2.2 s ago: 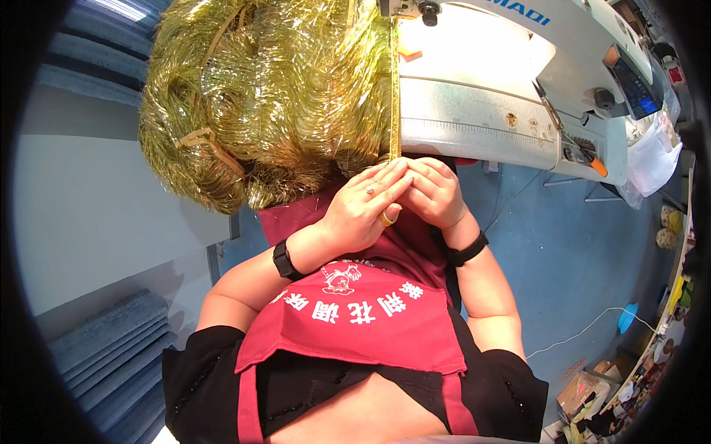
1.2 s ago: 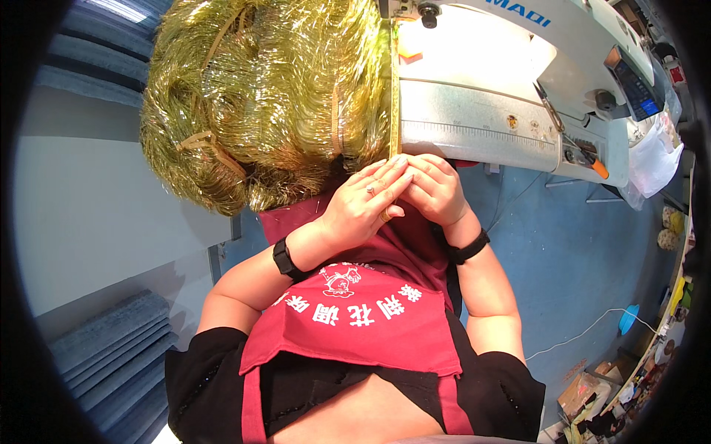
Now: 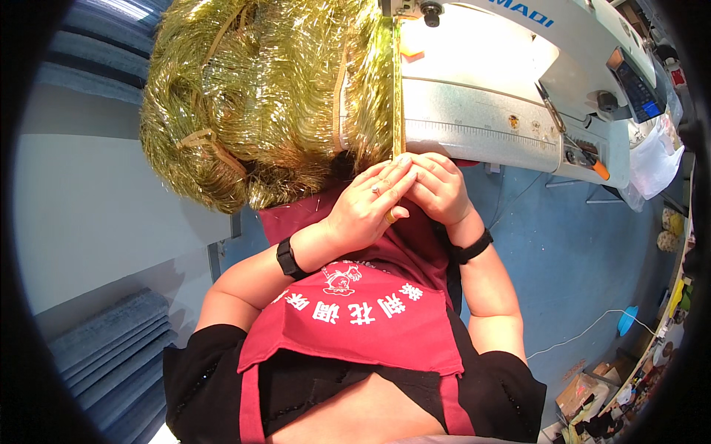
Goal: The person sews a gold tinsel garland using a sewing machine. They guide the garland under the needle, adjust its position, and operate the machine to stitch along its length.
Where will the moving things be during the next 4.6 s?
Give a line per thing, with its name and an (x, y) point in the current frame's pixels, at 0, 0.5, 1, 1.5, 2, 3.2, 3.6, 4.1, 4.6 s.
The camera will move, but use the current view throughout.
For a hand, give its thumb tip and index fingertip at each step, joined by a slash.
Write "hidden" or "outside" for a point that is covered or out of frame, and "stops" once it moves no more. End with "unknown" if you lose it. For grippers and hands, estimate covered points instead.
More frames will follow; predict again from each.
gold tinsel garland: (276, 100) (275, 100) (275, 97) (270, 90) (286, 104) (262, 53) (264, 88) (244, 71) (274, 89)
right hand: (408, 186)/(403, 177) (407, 187)/(402, 178) (407, 188)/(403, 179) (406, 186)/(403, 177) (408, 180)/(404, 169) (405, 184)/(395, 169) (409, 178)/(400, 163) (412, 174)/(404, 162) (419, 163)/(422, 151)

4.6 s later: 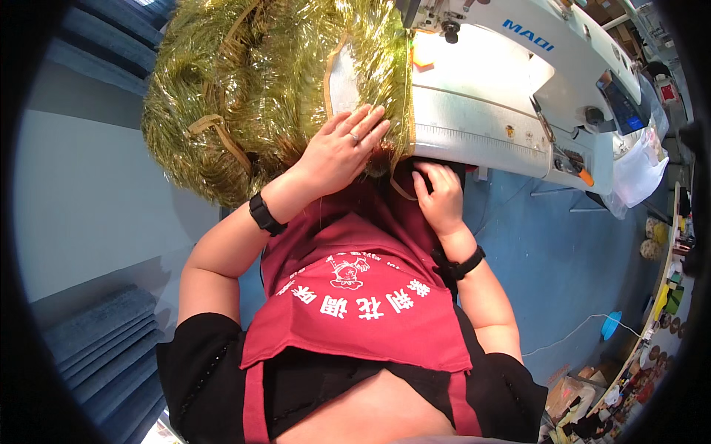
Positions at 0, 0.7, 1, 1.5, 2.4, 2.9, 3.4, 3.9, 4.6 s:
gold tinsel garland: (276, 91) (277, 96) (279, 85) (283, 74) (267, 83) (232, 61) (242, 77) (280, 98) (288, 107)
narrow gold ribbon: (411, 133) (401, 126) (370, 105) (383, 113) (400, 140) (400, 140) (400, 140) (400, 140) (395, 181)
left hand: (366, 150)/(388, 122) (384, 182)/(410, 170) (352, 168)/(357, 163) (398, 197)/(398, 190) (370, 109)/(395, 82) outside outside (376, 106)/(384, 71) (380, 150)/(409, 131)
right hand: (413, 177)/(417, 165) (384, 207)/(391, 187) (413, 161)/(413, 143) (342, 130)/(349, 109) (455, 160)/(457, 156) (420, 128)/(421, 116) (425, 153)/(422, 140) (420, 161)/(425, 161) (372, 234)/(385, 233)

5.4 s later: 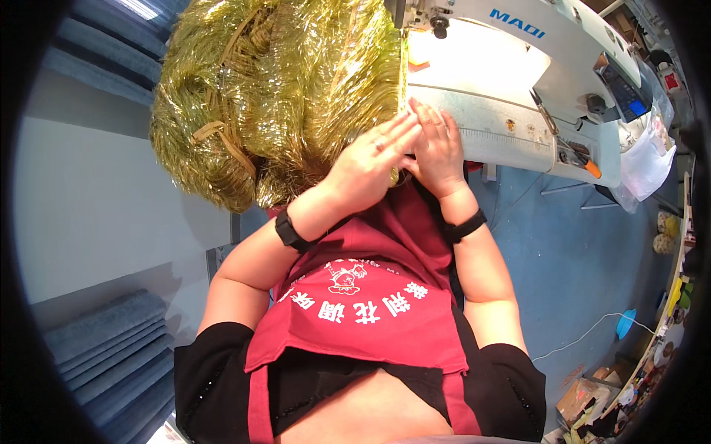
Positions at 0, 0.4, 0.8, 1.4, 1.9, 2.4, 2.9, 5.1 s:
gold tinsel garland: (278, 100) (281, 99) (281, 102) (280, 104) (279, 104) (277, 100) (275, 98) (202, 80)
narrow gold ribbon: (402, 98) (399, 114) (402, 121) (399, 126) (399, 128) (398, 126) (396, 124) (397, 134)
left hand: (390, 153)/(413, 124) (394, 174)/(409, 144) (399, 186)/(417, 157) (397, 197)/(413, 167) (398, 200)/(414, 169) (401, 203)/(412, 168) (403, 205)/(414, 171) outside
right hand: (402, 155)/(407, 115) (413, 170)/(408, 153) (404, 185)/(405, 170) (405, 192)/(403, 177) (405, 191)/(407, 180) (398, 191)/(403, 178) (399, 187)/(401, 175) (397, 206)/(393, 198)

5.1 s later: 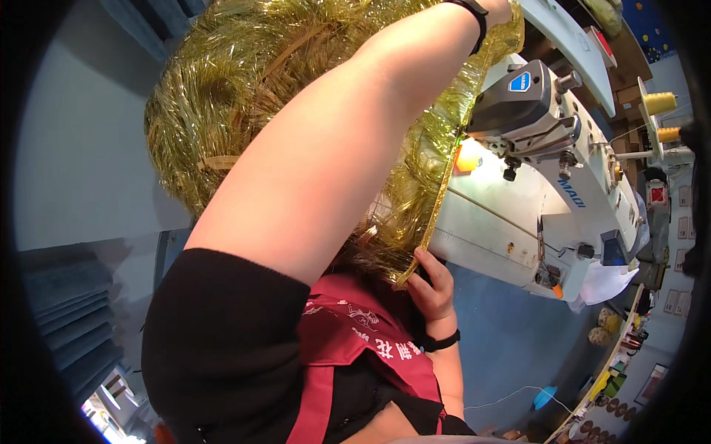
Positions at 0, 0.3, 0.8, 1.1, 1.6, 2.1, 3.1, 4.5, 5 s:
gold tinsel garland: (261, 83) (326, 176) (329, 138) (336, 152) (344, 154) (344, 158) (343, 158) (362, 171) (327, 133)
narrow gold ribbon: (431, 225) (429, 223) (425, 199) (424, 199) (425, 191) (420, 202) (421, 203) (419, 199) (412, 194)
left hand: (489, 6)/(490, 0) (457, 48)/(469, 35) (381, 193)/(402, 180) (407, 191)/(432, 183) (408, 258)/(431, 246) (403, 270)/(426, 259) (410, 278)/(429, 259) (410, 267)/(431, 254) (412, 262)/(423, 257)
right hand: (407, 276)/(409, 273) (409, 270)/(412, 265) (417, 250)/(421, 251) (412, 253)/(415, 252) (414, 262)/(415, 258) (411, 263)/(412, 257) (409, 261)/(409, 253) (423, 229)/(448, 220) (376, 242)/(378, 230)

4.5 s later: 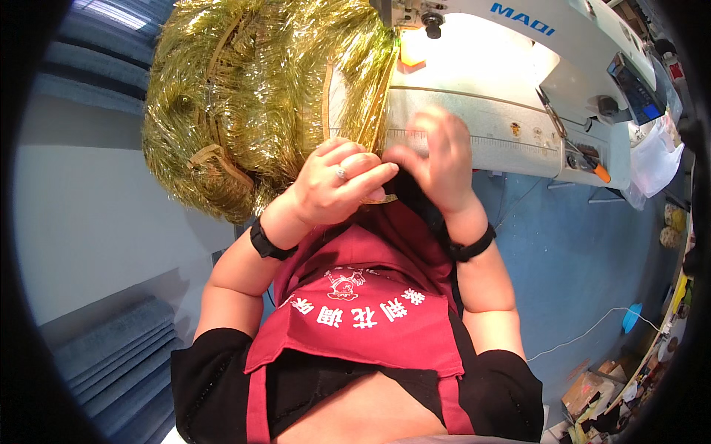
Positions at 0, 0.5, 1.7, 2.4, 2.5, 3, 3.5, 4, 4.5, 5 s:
gold tinsel garland: (271, 105) (272, 106) (287, 118) (219, 83) (210, 84) (282, 137) (275, 115) (286, 84) (298, 81) (283, 123)
narrow gold ribbon: (378, 124) (395, 136) (408, 128) (407, 133) (401, 139) (403, 129) (397, 141) (401, 134) stops
left hand: (383, 196)/(396, 167) (405, 199)/(414, 188) (358, 5)/outside outside outside (326, 46)/(348, 31) (351, 156)/(374, 144) outside outside (341, 11)/(346, 11)
right hand: (391, 150)/(414, 129) (379, 200)/(376, 187) (411, 171)/(400, 149) (404, 183)/(392, 177) (403, 183)/(391, 177) (405, 177)/(394, 159) (407, 189)/(399, 176) (386, 195)/(383, 185) (376, 206)/(376, 190) (385, 187)/(388, 171)

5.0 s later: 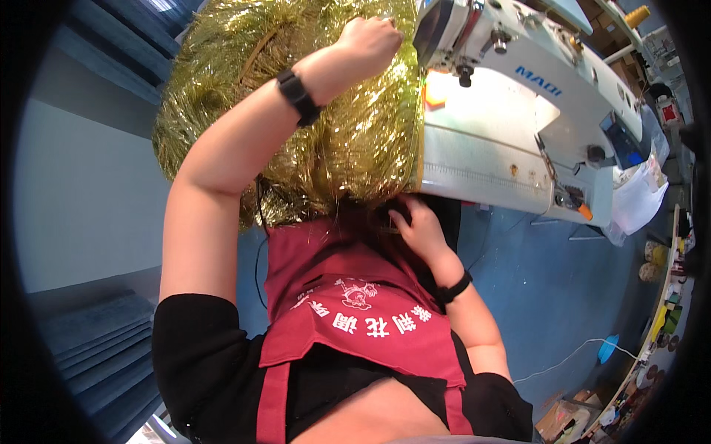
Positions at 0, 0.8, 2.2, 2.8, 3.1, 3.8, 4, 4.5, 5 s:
gold tinsel garland: (306, 139) (307, 130) (314, 123) stops
narrow gold ribbon: (417, 166) (413, 204) (427, 163) (425, 162) stops
left hand: (377, 43)/(380, 44) (394, 164)/(425, 154) (420, 224)/(436, 204) (420, 229)/(433, 206) (419, 226)/(432, 206) (422, 225)/(431, 201) stops
right hand: (392, 212)/(396, 197) (386, 271)/(381, 250) (422, 204)/(426, 191) stops

